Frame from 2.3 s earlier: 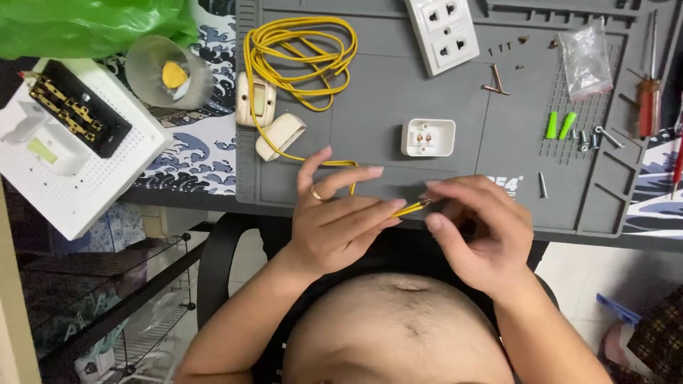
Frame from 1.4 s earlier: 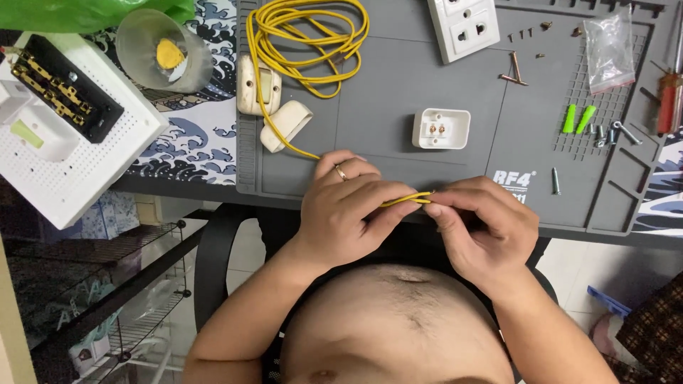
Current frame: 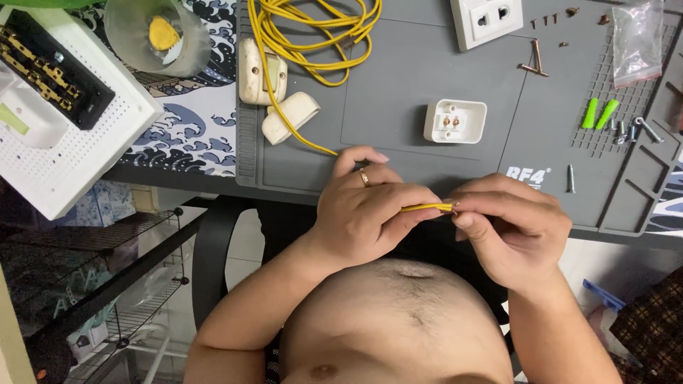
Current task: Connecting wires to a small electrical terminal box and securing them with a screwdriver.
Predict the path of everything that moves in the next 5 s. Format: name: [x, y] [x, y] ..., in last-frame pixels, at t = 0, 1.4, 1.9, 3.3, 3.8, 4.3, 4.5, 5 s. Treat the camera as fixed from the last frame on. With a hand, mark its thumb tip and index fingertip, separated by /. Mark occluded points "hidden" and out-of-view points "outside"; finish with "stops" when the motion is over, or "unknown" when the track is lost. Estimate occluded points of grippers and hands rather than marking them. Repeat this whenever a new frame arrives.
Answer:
yellow two-core wire: [429, 207] [442, 211] [435, 214] [436, 220] [440, 226] [435, 225] [437, 225] [441, 226]
left hand: [432, 204]/[433, 198] [428, 204]/[442, 203] [431, 206]/[437, 212] [430, 214]/[438, 218] [437, 216]/[440, 221] [431, 221]/[434, 224] [431, 219]/[436, 224] [438, 213]/[444, 216]
right hand: [458, 212]/[450, 207] [466, 204]/[465, 215] [464, 215]/[458, 213] [458, 220]/[454, 212] [456, 223]/[456, 219] [454, 231]/[450, 219] [457, 228]/[456, 222] [461, 219]/[459, 226]

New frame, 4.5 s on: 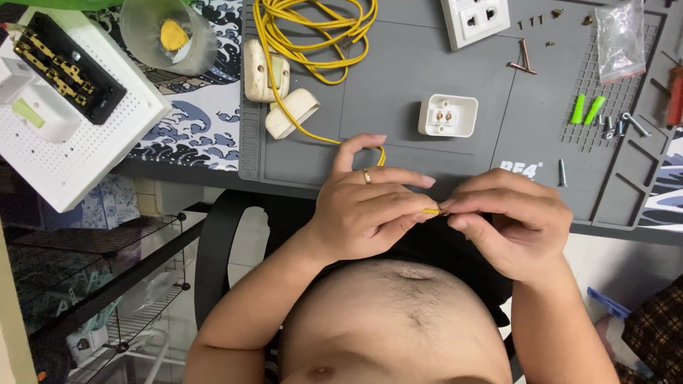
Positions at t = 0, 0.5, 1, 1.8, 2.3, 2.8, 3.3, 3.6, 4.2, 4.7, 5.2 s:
right hand: [451, 214]/[450, 210] [454, 206]/[452, 213] [464, 211]/[469, 208] [472, 204]/[450, 210] [457, 211]/[453, 204] [457, 205]/[455, 207] [455, 213]/[452, 208] [455, 211]/[456, 212] [458, 207]/[460, 212] [464, 202]/[463, 211] [465, 204]/[464, 210]

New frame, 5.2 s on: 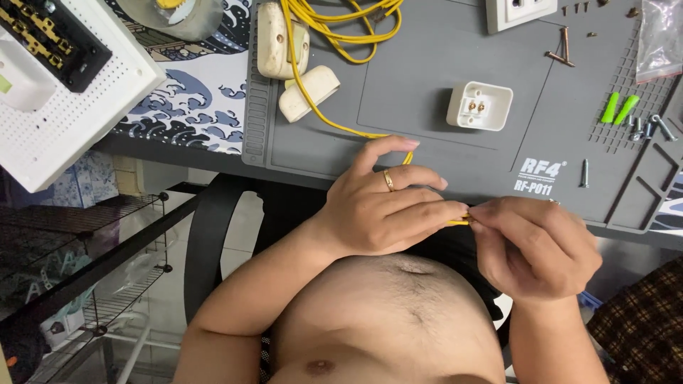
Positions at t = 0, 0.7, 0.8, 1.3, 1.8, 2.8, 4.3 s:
yellow two-core wire: [458, 222] [454, 219] [452, 222] [471, 214] [471, 218] [462, 215] [467, 213]
left hand: [458, 209]/[463, 207] [453, 215]/[437, 217] [455, 218]/[440, 220] [463, 202]/[467, 202] [467, 211]/[464, 214] [471, 196]/[469, 178] [468, 202]/[453, 210]
right hand: [486, 204]/[485, 211] [472, 206]/[479, 212] [483, 205]/[468, 218] [489, 208]/[488, 215] [508, 216]/[498, 212] [474, 214]/[473, 226] [484, 209]/[484, 205]

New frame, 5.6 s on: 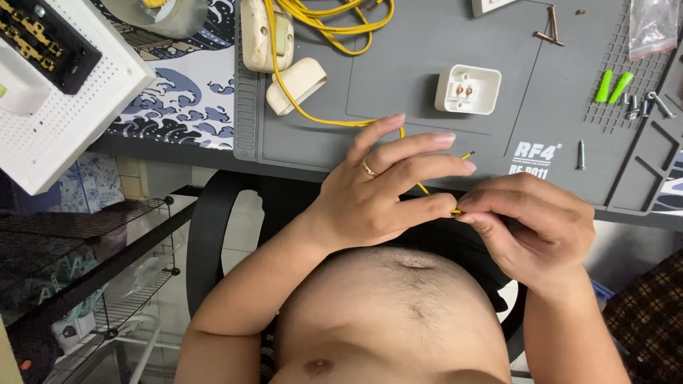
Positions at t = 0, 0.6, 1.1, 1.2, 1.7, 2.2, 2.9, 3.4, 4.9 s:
yellow two-core wire: [456, 211] [456, 214] [458, 209] [458, 208] [458, 207] [451, 205] [450, 210] [449, 213] [464, 180]
left hand: [458, 193]/[464, 177] [459, 196]/[459, 188] [465, 193]/[464, 167] [462, 190]/[463, 174] [465, 192]/[462, 178] [448, 194]/[437, 200] [443, 204]/[430, 206] [442, 203]/[433, 207] [450, 184]/[448, 175]
right hand: [464, 206]/[465, 207] [471, 216]/[469, 210] [473, 201]/[471, 205] [474, 197]/[469, 203] [474, 195]/[470, 205] [476, 206]/[490, 198] [475, 195]/[470, 213] [480, 196]/[462, 214] [530, 198]/[515, 187]

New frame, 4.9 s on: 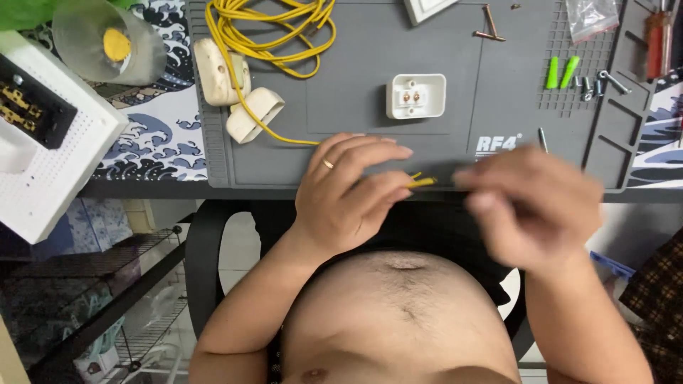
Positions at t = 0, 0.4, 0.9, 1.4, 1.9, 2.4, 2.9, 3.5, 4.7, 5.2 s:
yellow two-core wire: [418, 182] [374, 174] [397, 170] [400, 166] [404, 164] [411, 151] [418, 147] [418, 140] [400, 156] [396, 160]
small white terminal box: [416, 96] [411, 101] [435, 149] [425, 156] [425, 155] [424, 151] [428, 151] [430, 151] [426, 155] [426, 155]
red screwdriver with red shaft: [680, 155] [680, 155] hidden hidden hidden hidden hidden hidden outside [584, 115]
left hand: [404, 188]/[405, 179] [365, 180]/[366, 176] [396, 171]/[398, 163] [399, 167]/[397, 164] [398, 167]/[403, 164] [407, 156]/[404, 161] [370, 162]/[391, 164] [350, 165]/[382, 170] [399, 154]/[395, 156] [395, 161]/[392, 159]
right hand: [479, 192]/[469, 182] [410, 124]/[422, 74] [420, 168]/[452, 131] [411, 170]/[445, 136] [411, 170]/[445, 136] [418, 172]/[444, 139] [420, 171]/[446, 140] [419, 171]/[447, 139] outside/[669, 42] [620, 75]/[573, 97]

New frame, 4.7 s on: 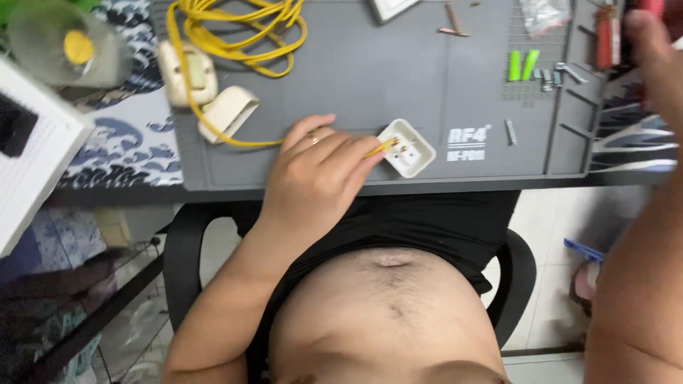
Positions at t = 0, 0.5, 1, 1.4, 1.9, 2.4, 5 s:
yellow two-core wire: [379, 148] [375, 152] [380, 149] [377, 145] [379, 146] [397, 148] [399, 149]
small white terminal box: [406, 148] [406, 148] [406, 148] [406, 148] [407, 135] [422, 143] [424, 145]
red screwdriver with red shaft: [648, 27] [559, 101] [460, 130] [507, 110] [495, 113] [479, 117] hidden
left hand: [378, 146]/[374, 148] [375, 153]/[372, 151] [377, 154]/[374, 150] [374, 149]/[374, 147] [375, 146]/[376, 146] [413, 166]/[395, 124] [405, 156]/[395, 123]
right hand: [638, 14]/[623, 36] [580, 66]/[540, 89] [445, 145]/[431, 117] [483, 107]/[482, 98] unknown

